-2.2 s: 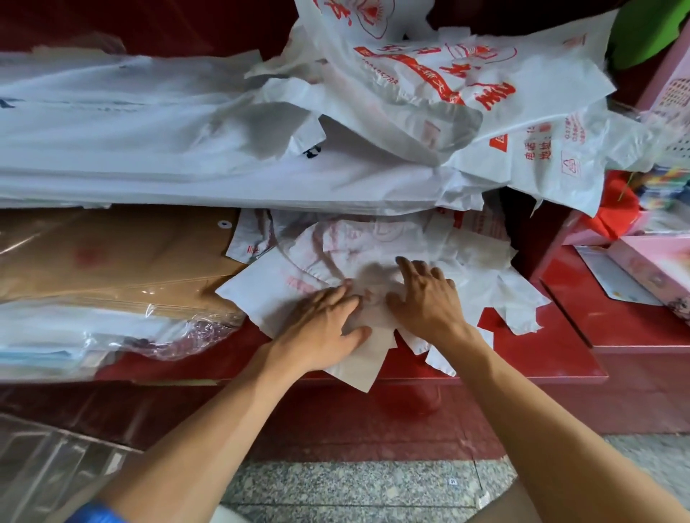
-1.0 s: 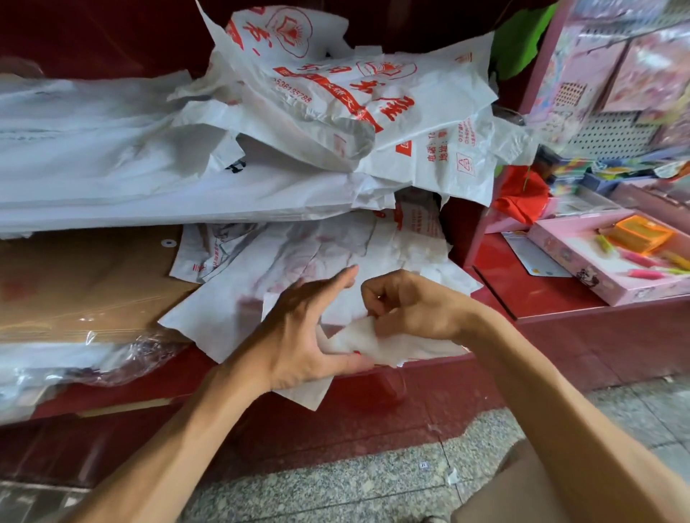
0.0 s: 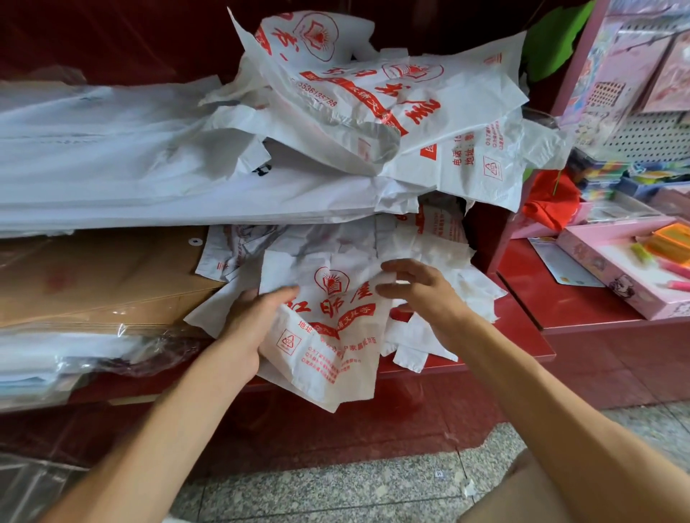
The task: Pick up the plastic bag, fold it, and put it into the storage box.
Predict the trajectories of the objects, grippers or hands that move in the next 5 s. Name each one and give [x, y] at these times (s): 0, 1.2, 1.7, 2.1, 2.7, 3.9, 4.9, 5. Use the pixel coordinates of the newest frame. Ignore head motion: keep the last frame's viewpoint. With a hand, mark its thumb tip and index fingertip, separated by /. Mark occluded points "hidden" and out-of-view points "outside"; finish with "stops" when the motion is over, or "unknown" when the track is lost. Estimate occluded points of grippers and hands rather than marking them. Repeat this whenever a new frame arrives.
white plastic bag with red print: [329, 313] [373, 332] [366, 307] [360, 310] [342, 295] [360, 302] stops
left hand: [302, 288]/[290, 291] [305, 284]/[283, 227] [383, 367]/[380, 335] [368, 356]/[380, 345] [305, 336]/[302, 351] [300, 339]/[287, 316] [355, 340]/[353, 321] [356, 340]/[354, 312]
right hand: [377, 292]/[379, 272] [428, 315]/[404, 292] [412, 297]/[421, 263] [389, 319]/[391, 286] [419, 325]/[391, 321] [439, 301]/[448, 319] [371, 328]/[361, 309] [356, 336]/[352, 304]

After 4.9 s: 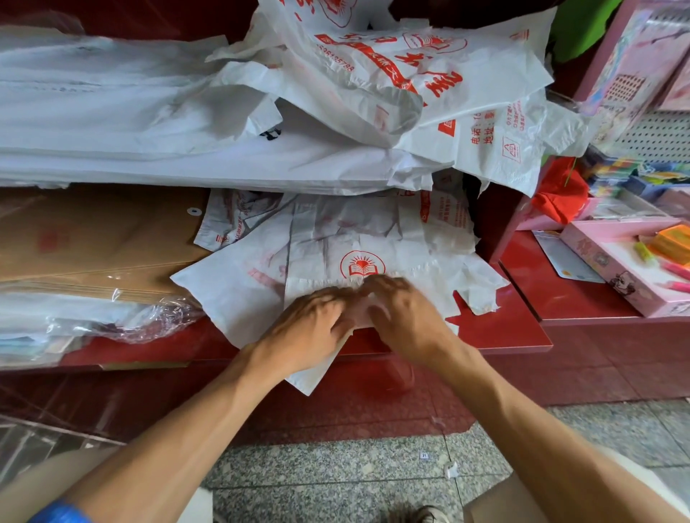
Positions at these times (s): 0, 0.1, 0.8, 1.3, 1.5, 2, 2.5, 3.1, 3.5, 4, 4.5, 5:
white plastic bag with red print: [361, 278] [361, 278] [362, 267] [373, 270] [376, 280] [373, 288] [373, 285] [380, 285] [378, 265] [380, 273] [349, 268] [369, 278]
left hand: [354, 319]/[352, 300] [355, 319]/[354, 292] [323, 299]/[329, 275] [297, 285]/[296, 289] [303, 285]/[294, 272] [338, 299]/[338, 273] [330, 295]/[333, 269] [306, 285]/[292, 274] [306, 290]/[322, 265] [307, 253]/[313, 257] [277, 256]/[283, 260] [339, 297]/[338, 305]
right hand: [371, 308]/[361, 289] [355, 315]/[353, 284] [435, 281]/[439, 295] [443, 288]/[441, 276] [448, 287]/[452, 266] [417, 277]/[413, 262] [415, 310]/[408, 274] [444, 289]/[459, 270] [442, 283]/[436, 250] [450, 242]/[441, 248] [429, 266]/[431, 250] [369, 314]/[366, 286]

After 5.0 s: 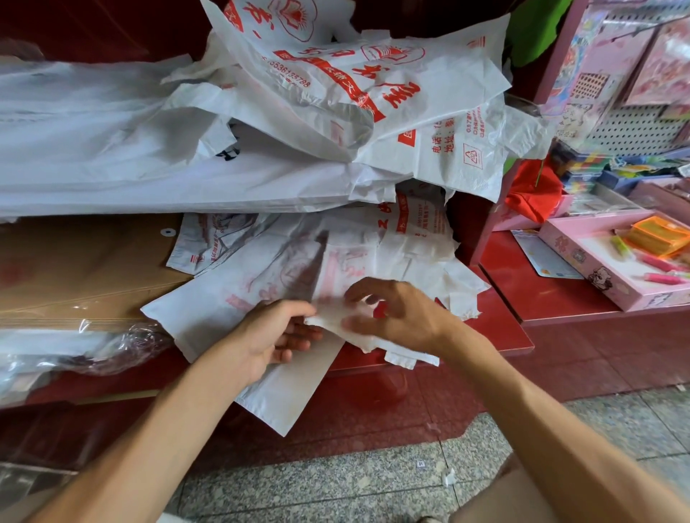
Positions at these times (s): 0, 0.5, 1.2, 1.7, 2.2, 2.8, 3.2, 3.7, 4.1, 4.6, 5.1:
white plastic bag with red print: [345, 291] [338, 310] [350, 312] [353, 310] [350, 317] [340, 310] [338, 322] [272, 300] outside hidden outside
left hand: [316, 313]/[316, 321] [326, 347]/[338, 301] [339, 330]/[331, 312] [332, 323]/[323, 332] [354, 349]/[341, 310] [323, 310]/[319, 286] [322, 320]/[311, 316] [273, 284]/[262, 262] outside unknown
right hand: [345, 329]/[343, 300] [356, 309]/[344, 319] [374, 319]/[362, 305] [379, 310]/[363, 300] [377, 328]/[362, 298] [368, 299]/[380, 314] [361, 322]/[348, 285] [303, 284]/[296, 288] [51, 380]/[40, 385] outside outside

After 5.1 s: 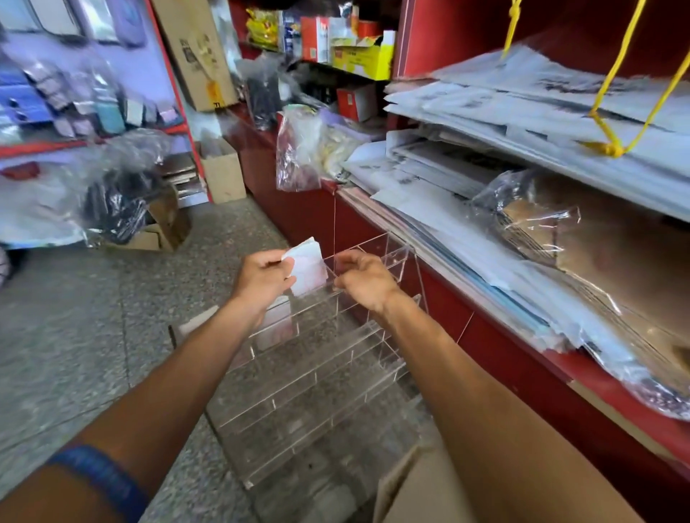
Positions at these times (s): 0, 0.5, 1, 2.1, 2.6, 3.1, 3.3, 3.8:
white plastic bag with red print: [306, 267] [319, 298] [354, 311] hidden hidden hidden hidden hidden
left hand: [290, 266]/[301, 266] [328, 287]/[330, 266] [618, 413]/[636, 347] outside outside outside outside outside
right hand: [335, 280]/[334, 260] [378, 287]/[371, 270] outside/[689, 376] outside outside outside outside outside

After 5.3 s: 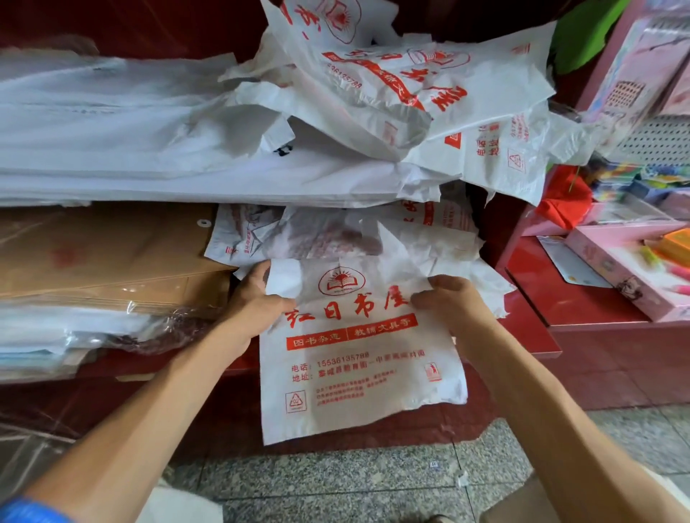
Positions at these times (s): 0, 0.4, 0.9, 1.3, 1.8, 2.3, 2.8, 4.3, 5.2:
white plastic bag with red print: [354, 329] [369, 338] [374, 335] [381, 350] [366, 321] [340, 316] [338, 295] [348, 295] [349, 302]
left hand: [295, 306]/[276, 260] [304, 292]/[305, 246] [310, 282]/[309, 242] [329, 260]/[324, 233] [337, 289]/[333, 279] [336, 321]/[338, 296] [322, 362]/[341, 317] [335, 334]/[342, 299] [295, 353]/[313, 306]
right hand: [419, 300]/[416, 289] [436, 326]/[425, 309] [437, 321]/[425, 310] [442, 335]/[430, 316] [425, 303]/[428, 286] [365, 385]/[355, 344] [410, 333]/[394, 333] [343, 342]/[344, 306] [422, 308]/[420, 316]

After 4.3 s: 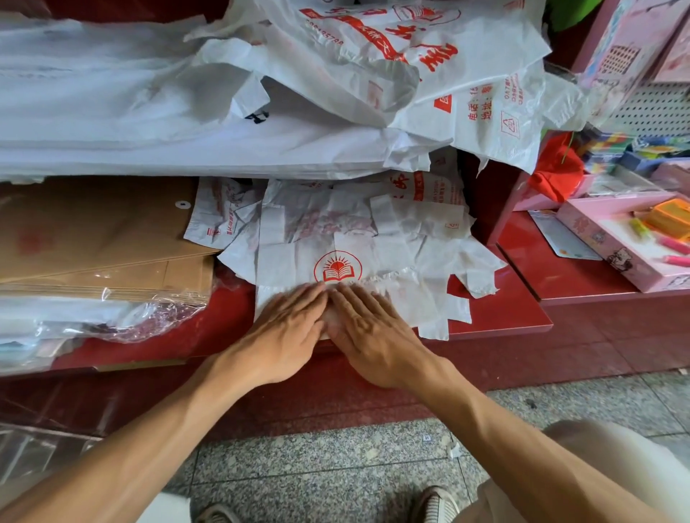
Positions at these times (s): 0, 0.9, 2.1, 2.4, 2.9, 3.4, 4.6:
white plastic bag with red print: [336, 275] [338, 282] [332, 292] [347, 291] [352, 265] [353, 294] [352, 273]
left hand: [324, 315]/[331, 279] [283, 335]/[300, 287] [323, 307]/[328, 263] [305, 313]/[312, 263] [280, 273]/[275, 276] [268, 337]/[283, 315] [312, 328]/[331, 293]
right hand: [332, 323]/[332, 286] [413, 285]/[411, 293] [347, 306]/[337, 273] [392, 311]/[381, 270] [432, 256]/[433, 272] [425, 286]/[414, 273] [340, 328]/[341, 278]

